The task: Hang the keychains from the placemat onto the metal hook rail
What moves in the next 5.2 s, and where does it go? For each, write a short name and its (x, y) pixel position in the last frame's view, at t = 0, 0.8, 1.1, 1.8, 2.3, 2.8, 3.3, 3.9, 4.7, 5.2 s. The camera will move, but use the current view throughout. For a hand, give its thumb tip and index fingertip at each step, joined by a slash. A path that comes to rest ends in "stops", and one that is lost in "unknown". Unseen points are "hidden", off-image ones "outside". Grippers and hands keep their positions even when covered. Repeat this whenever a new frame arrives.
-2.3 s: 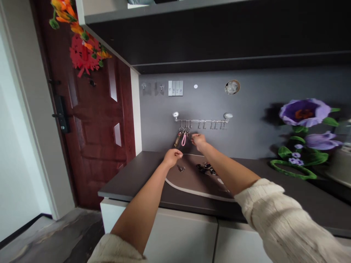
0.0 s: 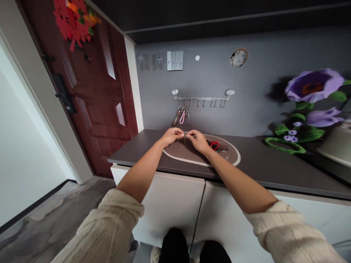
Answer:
small silver key: (185, 137) (191, 120) (190, 113) stops
black-headed key: (197, 143) (197, 143) (197, 143) (197, 143) (197, 143) (197, 143) (197, 143) (196, 143) (195, 136) (195, 135)
left hand: (185, 135)/(183, 134) (184, 133)/(184, 137) (184, 134)/(184, 138) (185, 134)/(185, 138) (184, 133)/(184, 137) (194, 135)/(195, 135) (197, 146)/(199, 145) (197, 140)/(197, 142) (197, 131)/(195, 132) (198, 131)/(196, 132)
right hand: (187, 135)/(187, 136) (194, 116)/(193, 117) (194, 109)/(193, 108) (193, 108)/(192, 108) (197, 113)/(196, 112) (206, 125)/(204, 125) (209, 137)/(206, 135) (210, 138)/(206, 136) (201, 136)/(199, 136) (200, 136)/(199, 136)

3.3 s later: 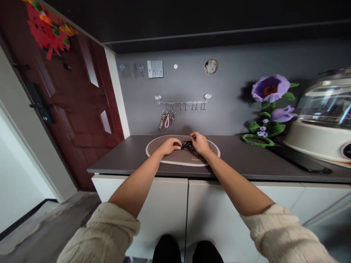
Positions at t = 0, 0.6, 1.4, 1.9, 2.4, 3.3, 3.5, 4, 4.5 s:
black-headed key: (184, 145) (181, 144) (179, 138) (179, 137) (184, 139) (184, 114) (183, 112) (182, 114) (181, 115)
left hand: (181, 147)/(183, 146) (180, 141)/(181, 143) (179, 133)/(178, 134) (180, 133)/(179, 134) (180, 136)/(181, 135) (178, 137)/(180, 137) stops
right hand: (192, 138)/(189, 136) (193, 138)/(190, 136) (184, 137)/(182, 137) (183, 137)/(182, 137) (186, 134)/(186, 136) (186, 110)/(184, 111) (185, 109)/(184, 110) (184, 110)/(184, 111) (187, 112)/(185, 113)

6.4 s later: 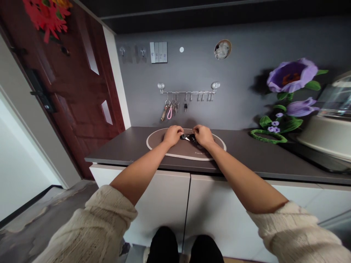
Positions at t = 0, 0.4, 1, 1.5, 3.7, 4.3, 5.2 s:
black-headed key: (185, 137) (186, 133) (185, 133) (186, 131) hidden (191, 105) (191, 105)
right hand: (195, 130)/(192, 130) (190, 131)/(187, 130) (187, 131)/(185, 132) (190, 129)/(188, 130) unknown

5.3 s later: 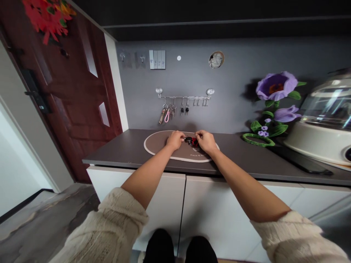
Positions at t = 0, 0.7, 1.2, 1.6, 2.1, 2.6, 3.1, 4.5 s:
bunch of silver and black keys: (188, 140) (188, 140) (187, 140) (188, 139) (188, 139) (188, 140) (188, 138) (191, 133)
left hand: (183, 140)/(186, 138) (183, 139)/(184, 139) (182, 137)/(184, 137) (183, 136)/(185, 135) (183, 134)/(185, 134) (183, 133)/(185, 133) (185, 131)/(185, 130) (188, 128)/(188, 125)

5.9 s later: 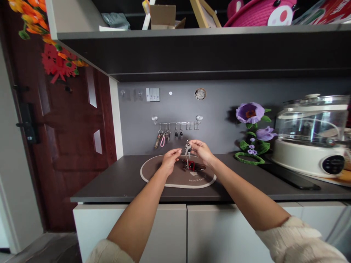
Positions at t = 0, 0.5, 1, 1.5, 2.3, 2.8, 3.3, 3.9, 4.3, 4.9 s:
bunch of silver and black keys: (188, 149) (192, 147) (195, 140) (195, 136) (191, 135) (192, 137) stops
left hand: (182, 151)/(181, 149) (183, 152)/(182, 151) (184, 147)/(184, 147) (182, 149)/(182, 152) (181, 150)/(183, 153) (181, 150)/(182, 153) (181, 150)/(181, 152) (185, 161)/(185, 160) (189, 166)/(187, 166) (187, 162)/(187, 162)
right hand: (189, 143)/(189, 144) (191, 141)/(192, 142) (195, 136)/(194, 135) (195, 131)/(195, 131) (192, 129)/(194, 130) (192, 132)/(192, 133) (195, 137)/(194, 136) (190, 156)/(189, 155) (190, 161)/(189, 161) (190, 159)/(188, 160)

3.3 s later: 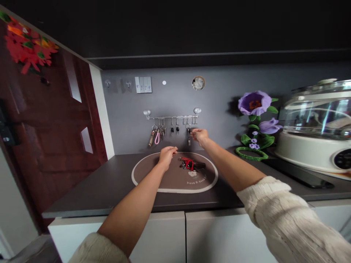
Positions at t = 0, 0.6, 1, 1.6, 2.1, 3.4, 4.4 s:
keychain with red cord: (189, 164) (189, 164) (187, 163) (187, 161) (183, 157) (179, 149) (185, 153)
left hand: (177, 148)/(178, 150) (183, 160)/(183, 159) (188, 166)/(185, 166) (185, 161)/(185, 161) (183, 152)/(183, 152) (175, 143)/(174, 142) (182, 152)/(182, 151)
right hand: (193, 132)/(192, 131) (188, 153)/(187, 153) (188, 159)/(187, 159) (188, 157)/(186, 158) (186, 157)/(185, 158) (183, 156)/(181, 155) (188, 142)/(188, 144)

